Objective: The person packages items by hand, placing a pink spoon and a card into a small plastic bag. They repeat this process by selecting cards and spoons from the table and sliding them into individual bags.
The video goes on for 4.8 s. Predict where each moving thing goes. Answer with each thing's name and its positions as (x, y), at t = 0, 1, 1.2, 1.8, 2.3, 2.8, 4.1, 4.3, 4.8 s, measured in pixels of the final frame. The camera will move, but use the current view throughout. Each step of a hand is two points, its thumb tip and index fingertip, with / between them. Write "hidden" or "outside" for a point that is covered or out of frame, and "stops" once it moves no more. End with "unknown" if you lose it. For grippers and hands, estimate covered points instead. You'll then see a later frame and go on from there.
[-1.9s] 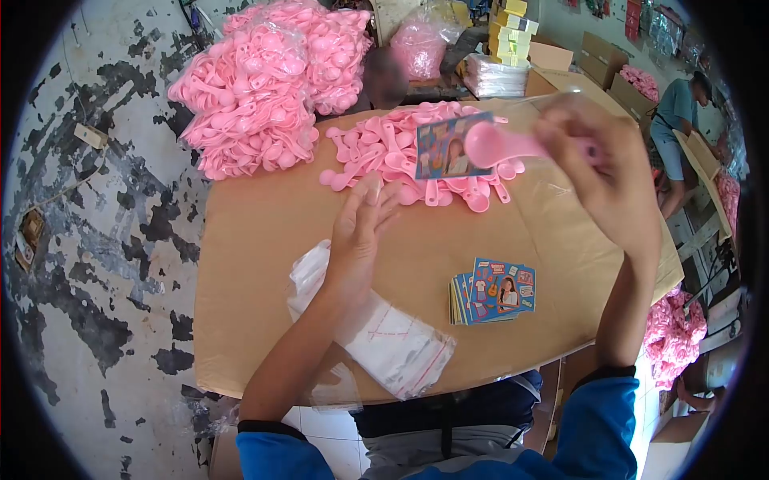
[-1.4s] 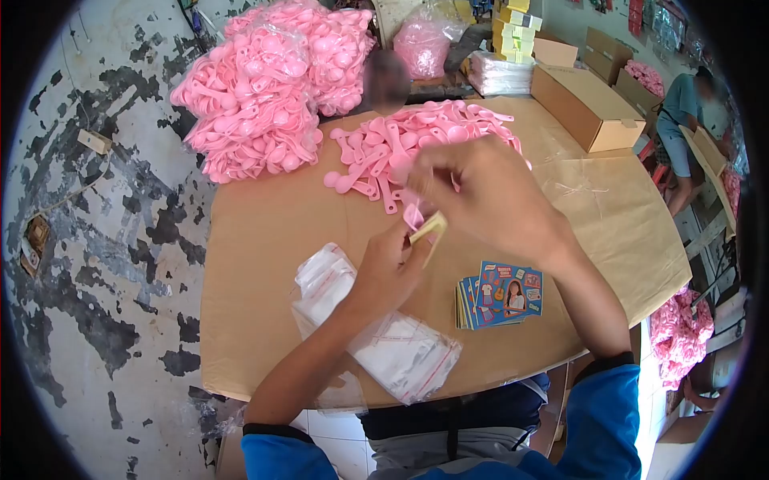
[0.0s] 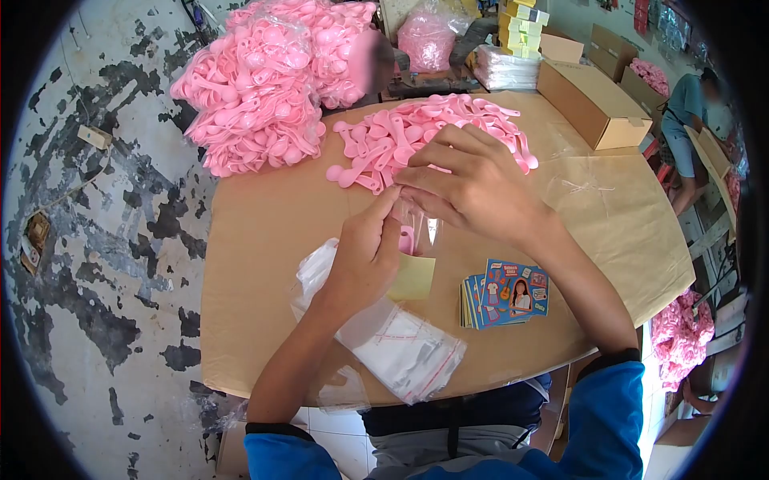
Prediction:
clear plastic bag: (415, 244) (416, 240) (420, 235) (439, 236) (430, 228) (431, 237) (435, 262) (439, 261) (440, 256)
blue picture card with yellow back: (412, 277) (423, 260) (424, 262) (442, 254) (430, 247) (430, 257) (435, 276) (439, 276) (438, 269)
pink plastic spoon: (406, 244) (407, 225) (410, 225) (427, 221) (420, 204) (428, 218) (428, 230) (427, 235) (426, 228)
left hand: (397, 208)/(411, 198) (405, 206)/(412, 192) (402, 197)/(418, 195) (416, 211)/(421, 194) (442, 248)/(437, 207) (419, 207)/(429, 189) (402, 231)/(422, 234) (400, 235)/(413, 244) (433, 265)/(411, 240)
right hand: (417, 195)/(410, 176) (584, 158)/(585, 150) (591, 127)/(587, 120) (450, 215)/(456, 213) (454, 203)/(473, 211) (443, 223)/(433, 200) (474, 236)/(468, 236) (473, 235)/(469, 236) (487, 216)/(475, 222)

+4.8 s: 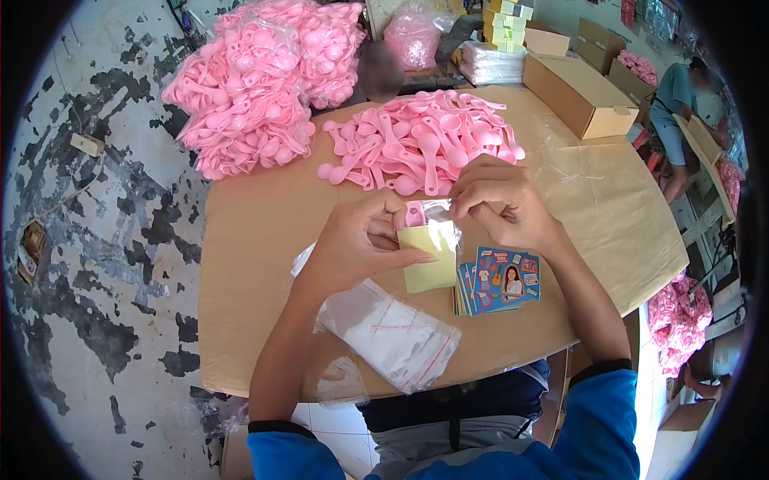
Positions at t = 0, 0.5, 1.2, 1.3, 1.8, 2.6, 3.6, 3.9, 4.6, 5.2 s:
clear plastic bag: (430, 244) (559, 176) hidden hidden hidden hidden hidden hidden hidden hidden
blue picture card with yellow back: (429, 257) (555, 197) hidden hidden hidden hidden hidden hidden hidden hidden
pink plastic spoon: (416, 217) (560, 127) hidden hidden hidden hidden hidden hidden hidden hidden
clear plastic bag: hidden hidden hidden hidden hidden hidden hidden hidden (329, 280) (343, 298)
left hand: (424, 253)/(401, 229) (404, 244)/(401, 206) (364, 302)/(379, 264) (362, 304)/(377, 269) (361, 308)/(372, 282) (364, 310)/(375, 278) (292, 296)/(295, 264) (302, 318)/(298, 302) (288, 254)/(296, 248) (305, 288)/(297, 283)
right hand: (475, 203)/(463, 210) (587, 164)/(582, 127) (635, 310)/(641, 296) (522, 330)/(530, 301) (401, 332)/(397, 316) (583, 143)/(578, 145) (531, 139)/(529, 138) (537, 141)/(532, 136) (340, 318)/(341, 278) (373, 285)/(387, 281)

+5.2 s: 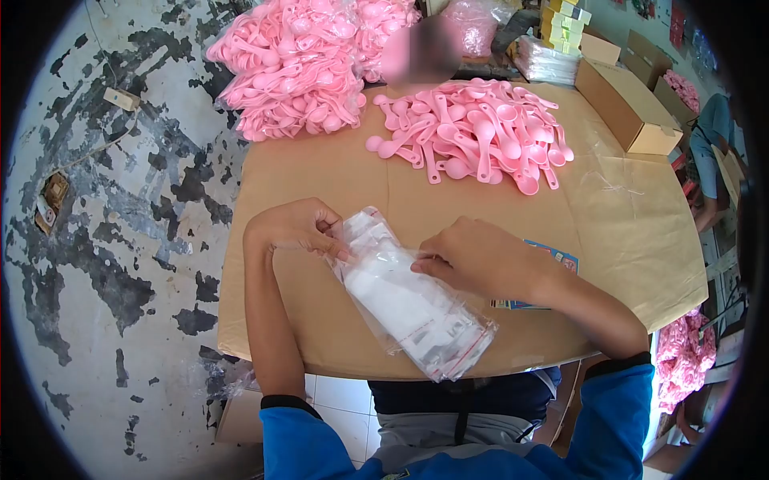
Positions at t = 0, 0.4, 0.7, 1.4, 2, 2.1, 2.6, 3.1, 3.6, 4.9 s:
clear plastic bag: (384, 274) (439, 197) (471, 159) (450, 190) (455, 200) (449, 193) (469, 196) (460, 192) (460, 190) (487, 219)
blue picture card with yellow back: hidden (561, 273) (561, 273) (561, 273) (561, 273) (561, 273) (556, 240) (523, 199) (501, 198) (469, 207)
left hand: (344, 259)/(336, 253) (396, 237)/(400, 212) (496, 167)/(503, 163) (488, 200)/(489, 192) (478, 178)/(490, 184) (464, 167)/(482, 172) (462, 168)/(478, 174) (469, 165)/(485, 161) (463, 170)/(478, 164) (502, 213)/(503, 177)
right hand: (421, 264)/(433, 262) (481, 194)/(486, 213) (531, 197)/(525, 208) (513, 227)/(504, 220) (515, 241)/(504, 223) (533, 252)/(526, 232) (553, 239)/(564, 237) (524, 206)/(511, 197) (515, 214)/(500, 206) (501, 225)/(488, 220)

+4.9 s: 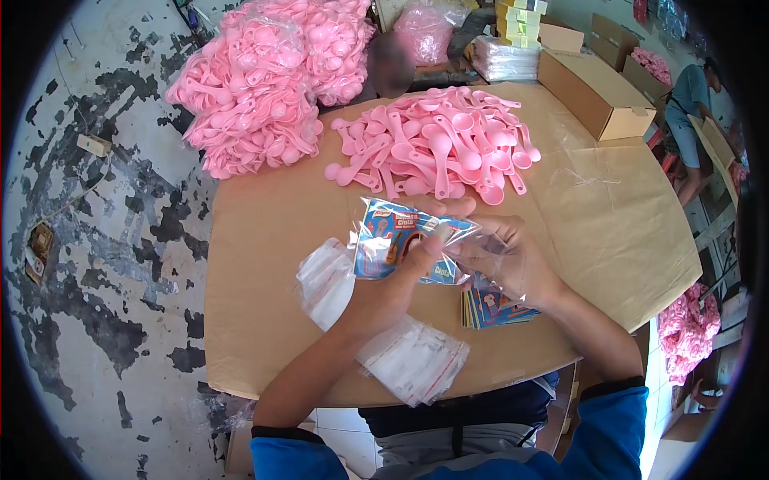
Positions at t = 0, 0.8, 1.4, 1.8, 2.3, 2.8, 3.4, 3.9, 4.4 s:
clear plastic bag: (435, 247) (374, 204) (365, 198) (369, 203) (381, 208) (458, 169) (416, 214) (429, 236) (423, 254)
blue picture card with yellow back: (406, 244) (325, 208) (324, 202) (324, 207) (334, 215) (440, 189) (411, 258) (429, 267) (417, 290)
pink plastic spoon: hidden hidden (495, 154) (423, 204) (417, 207) (454, 175) (403, 217) (424, 236) (415, 253)
left hand: (446, 242)/(448, 202) (376, 193)/(352, 163) (362, 183)/(344, 159) (358, 187)/(347, 158) (380, 201)/(375, 164) (369, 178)/(359, 156) (438, 251)/(442, 207) (399, 199)/(415, 188) (403, 214)/(412, 191)
right hand: (452, 251)/(441, 245) (483, 132)/(492, 128) (513, 148)/(508, 152) (457, 184)/(424, 189) (435, 194)/(421, 195) (484, 145)/(490, 148) (423, 153)/(421, 142) (428, 177)/(417, 162) (427, 197)/(430, 180)

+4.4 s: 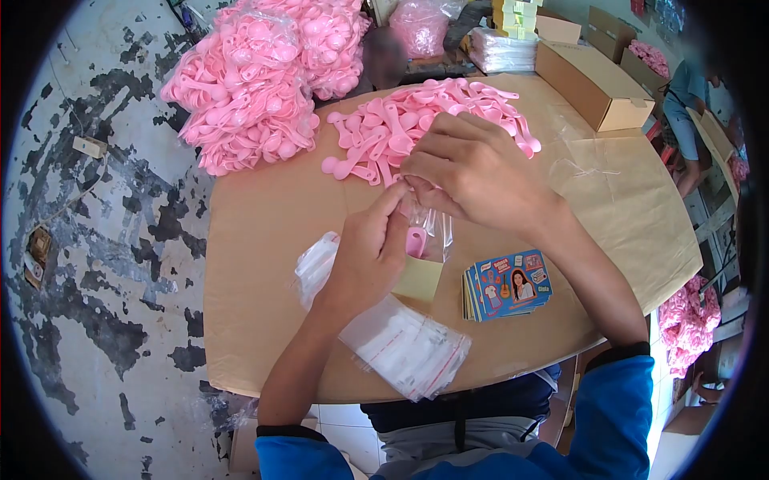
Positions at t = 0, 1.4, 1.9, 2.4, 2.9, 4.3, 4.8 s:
clear plastic bag: (423, 246) (430, 226) (437, 236) (433, 253) (438, 240) hidden hidden
blue picture card with yellow back: (417, 282) (429, 251) (437, 252) (432, 268) (437, 254) hidden hidden
pink plastic spoon: (415, 245) (435, 208) (435, 209) (437, 226) (434, 213) hidden hidden
left hand: (402, 206)/(411, 182) (413, 194)/(427, 187) (416, 204)/(428, 189) (406, 219)/(421, 223) (433, 247)/(408, 229) (353, 298)/(360, 241) (344, 276)/(346, 243)
right hand: (425, 188)/(428, 170) (445, 207)/(435, 187) (458, 199)/(440, 184) (478, 232)/(469, 235) (485, 199)/(476, 187) (510, 299)/(506, 273) (382, 315)/(394, 298)

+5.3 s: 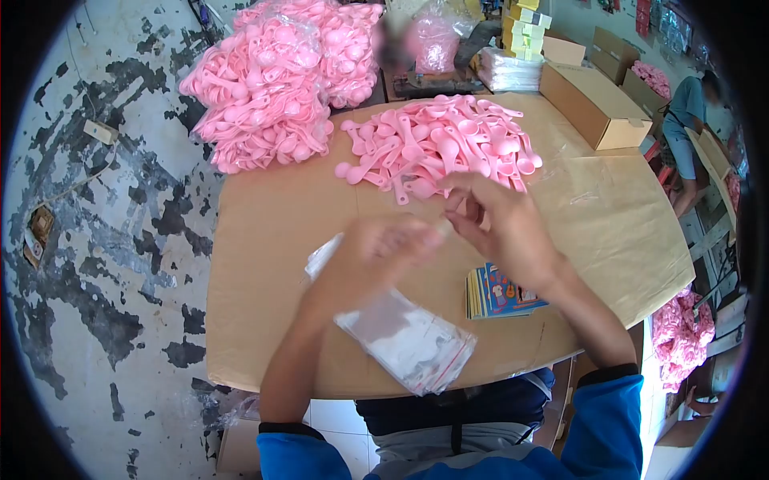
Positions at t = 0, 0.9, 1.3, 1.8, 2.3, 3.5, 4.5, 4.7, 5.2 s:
clear plastic bag: (415, 228) (419, 219) (420, 216) (421, 211) (411, 211) (424, 224) (382, 208) (368, 201) (399, 210)
blue picture card with yellow back: (514, 292) (514, 292) (514, 292) (519, 261) (498, 210) (426, 223) (361, 202) (350, 199) (368, 212)
pink plastic spoon: hidden hidden hidden hidden hidden hidden (485, 139) (493, 161) (426, 214)
left hand: (432, 237)/(433, 239) (437, 211)/(444, 198) (426, 206)/(432, 194) (422, 205)/(420, 189) (413, 197)/(417, 188) (400, 193)/(412, 158) (405, 199)/(385, 167) (381, 186)/(369, 160) (401, 201)/(402, 176)
right hand: (455, 221)/(449, 186) (464, 225)/(458, 213) (481, 262)/(470, 226) (516, 263)/(520, 250) (499, 202)/(489, 201) (450, 237)/(438, 230) (481, 154)/(483, 148) (499, 161)/(491, 163) (445, 201)/(430, 201)

